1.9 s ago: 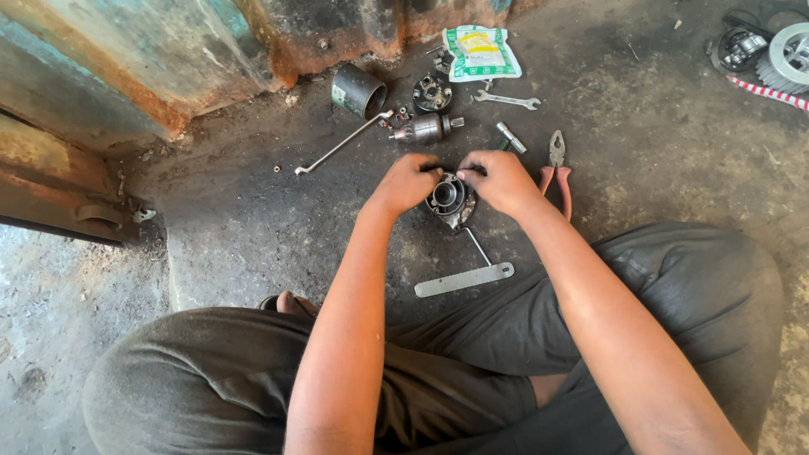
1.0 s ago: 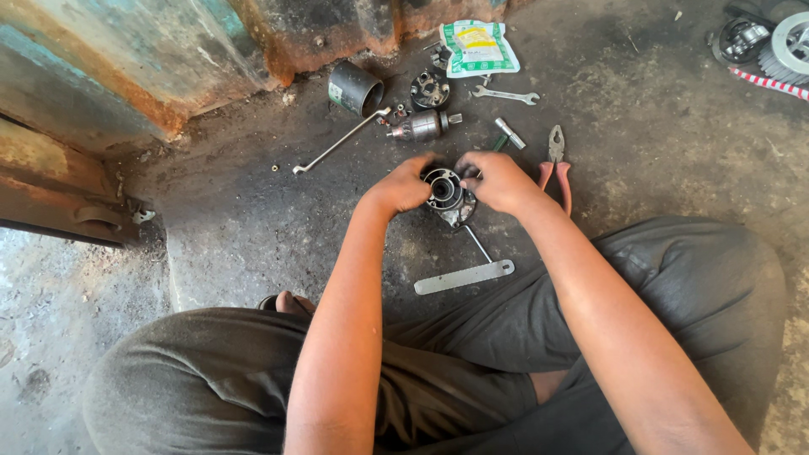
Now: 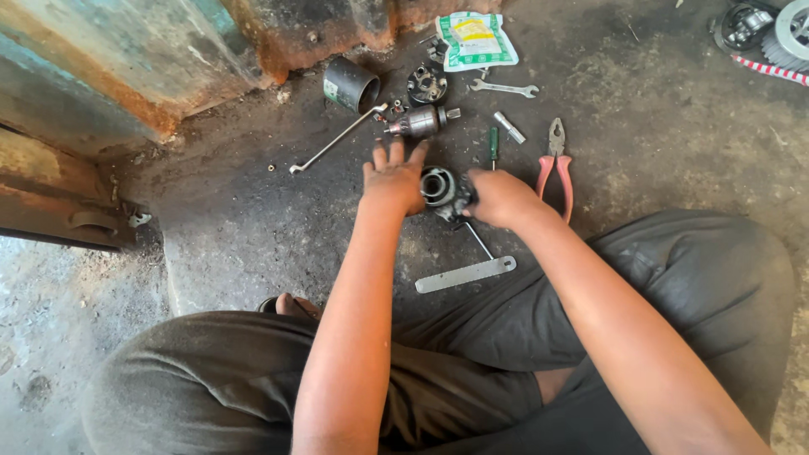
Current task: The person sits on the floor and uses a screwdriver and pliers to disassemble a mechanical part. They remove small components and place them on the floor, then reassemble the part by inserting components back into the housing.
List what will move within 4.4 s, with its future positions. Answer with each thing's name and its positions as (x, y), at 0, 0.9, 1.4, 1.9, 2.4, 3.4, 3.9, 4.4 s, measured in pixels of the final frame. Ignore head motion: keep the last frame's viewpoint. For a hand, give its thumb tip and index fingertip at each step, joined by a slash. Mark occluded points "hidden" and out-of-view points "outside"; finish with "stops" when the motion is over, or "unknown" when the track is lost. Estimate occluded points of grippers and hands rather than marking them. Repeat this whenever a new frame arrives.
round metal motor housing: (444, 192) (424, 186) (423, 188) (421, 189) (421, 189) stops
left hand: (410, 201)/(422, 139) (398, 215)/(404, 158) (397, 195)/(397, 162) (384, 197)/(392, 155) (391, 193)/(397, 158) (394, 195)/(398, 179) (389, 186)/(395, 175) (398, 138)/(381, 129)
right hand: (466, 212)/(475, 187) (445, 192)/(443, 168) (444, 195)/(443, 171) (443, 195)/(441, 171) (444, 195)/(441, 171) (444, 197)/(442, 172) (444, 197)/(442, 172) (484, 166)/(506, 153)

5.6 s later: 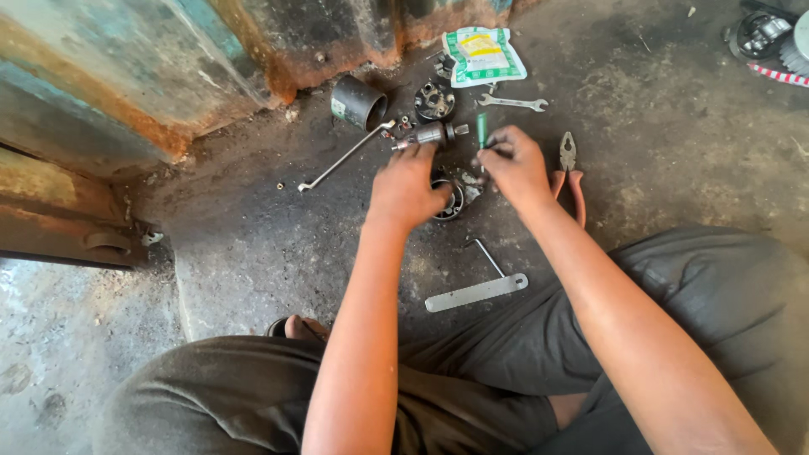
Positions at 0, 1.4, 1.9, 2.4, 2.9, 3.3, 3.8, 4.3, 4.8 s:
green-handled screwdriver: (482, 134) (447, 164) (444, 163) (444, 168) (421, 180) (416, 182) (446, 196) (448, 193) (450, 189)
red-handled pliers: (569, 174) (569, 174) (569, 174) (569, 174) (569, 174) (568, 189) (562, 187) (453, 194) (466, 195)
left hand: (449, 190)/(431, 149) (446, 166)/(455, 149) (464, 171)/(446, 148) (459, 176)/(441, 167) (439, 179)/(420, 171) (435, 180)/(417, 181) (471, 193)/(459, 190) (458, 198)/(453, 189) (459, 194)/(452, 177)
right hand: (482, 153)/(487, 146) (457, 188)/(454, 169) (455, 191)/(453, 171) (456, 190)/(454, 176) (499, 166)/(501, 157) (552, 186)/(599, 161) (546, 197)/(551, 188) (468, 230)/(464, 177) (483, 239)/(469, 180)

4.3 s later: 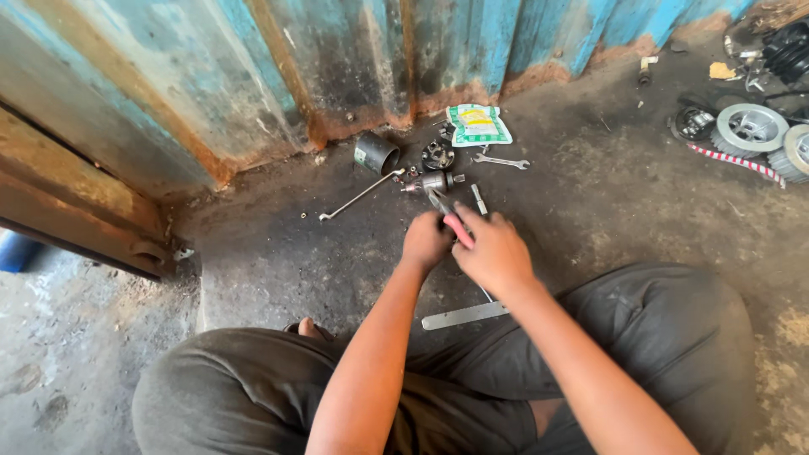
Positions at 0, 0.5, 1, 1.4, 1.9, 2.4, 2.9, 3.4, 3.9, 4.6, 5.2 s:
red-handled pliers: (451, 219) (460, 219) (468, 189) (469, 177) (480, 215) (460, 216) (485, 175) (496, 187) (452, 218) (499, 193) (474, 192)
right hand: (462, 247)/(460, 206) (474, 253)/(464, 207) (475, 234)/(476, 165) (475, 222)/(480, 161) (483, 235)/(482, 184) (474, 244)/(453, 206) (496, 210)/(497, 165) (490, 213)/(513, 164) (467, 254)/(453, 203) (485, 216)/(506, 175) (479, 233)/(482, 179)

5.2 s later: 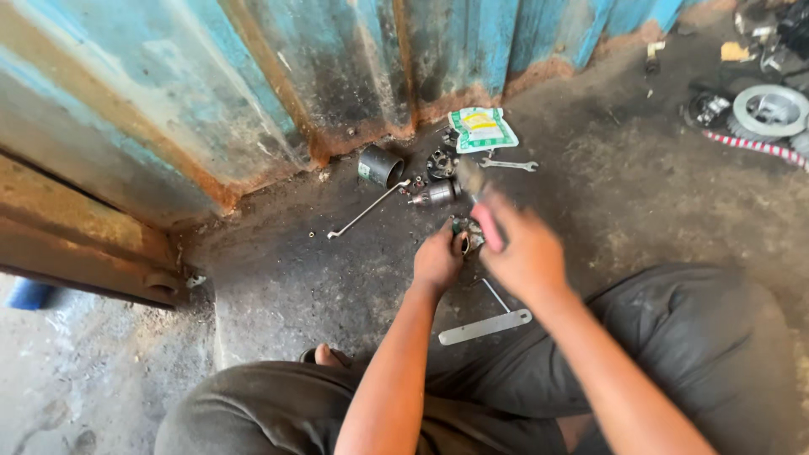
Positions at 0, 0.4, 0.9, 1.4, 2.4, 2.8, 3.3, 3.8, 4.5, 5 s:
round metal motor housing: (466, 236) (466, 236) (466, 236) (474, 236) (510, 205) (527, 194) (521, 198) (518, 199) (501, 225) (472, 240)
green-handled screwdriver: (458, 226) (458, 226) (456, 223) (462, 215) (475, 194) (424, 177) (481, 181) (485, 182) hidden hidden
red-handled pliers: (480, 205) (578, 178) (541, 195) (514, 205) (517, 212) stops
left hand: (463, 234)/(454, 224) (423, 229)/(423, 199) (460, 227)/(451, 207) (474, 221)/(474, 212) (450, 159)/(466, 179) (394, 150)/(417, 163) (485, 170)/(486, 185) (492, 180)/(490, 178) (497, 202)/(486, 194) (447, 218)/(439, 207)
right hand: (488, 244)/(489, 188) (558, 214)/(594, 167) (530, 228)/(554, 182) (517, 242)/(523, 193) (515, 195)/(500, 189) (557, 173)/(524, 168) (547, 176)/(517, 171) (544, 175)/(516, 171) (504, 202)/(491, 200) (493, 229)/(493, 227)

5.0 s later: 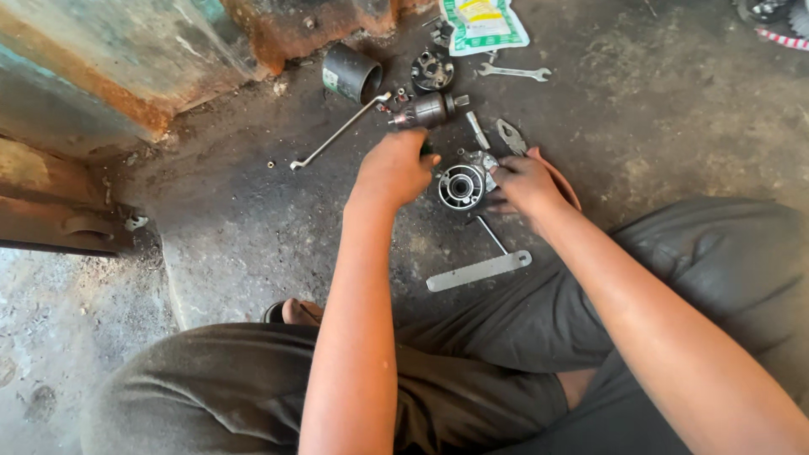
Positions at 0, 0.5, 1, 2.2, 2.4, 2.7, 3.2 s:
green-handled screwdriver: hidden (474, 139) (484, 143) (493, 158) stops
left hand: (436, 160)/(426, 145) (477, 136)/(464, 119) (457, 146)/(459, 134) (443, 183)/(442, 177) (440, 180)/(439, 173) (424, 155)/(422, 151) (434, 158)/(424, 156)
right hand: (492, 170)/(492, 166) (480, 153)/(475, 143) (482, 163)/(483, 159) (485, 172)/(493, 166) (482, 185)/(488, 175) (477, 180)/(487, 170) (480, 177)/(491, 171)

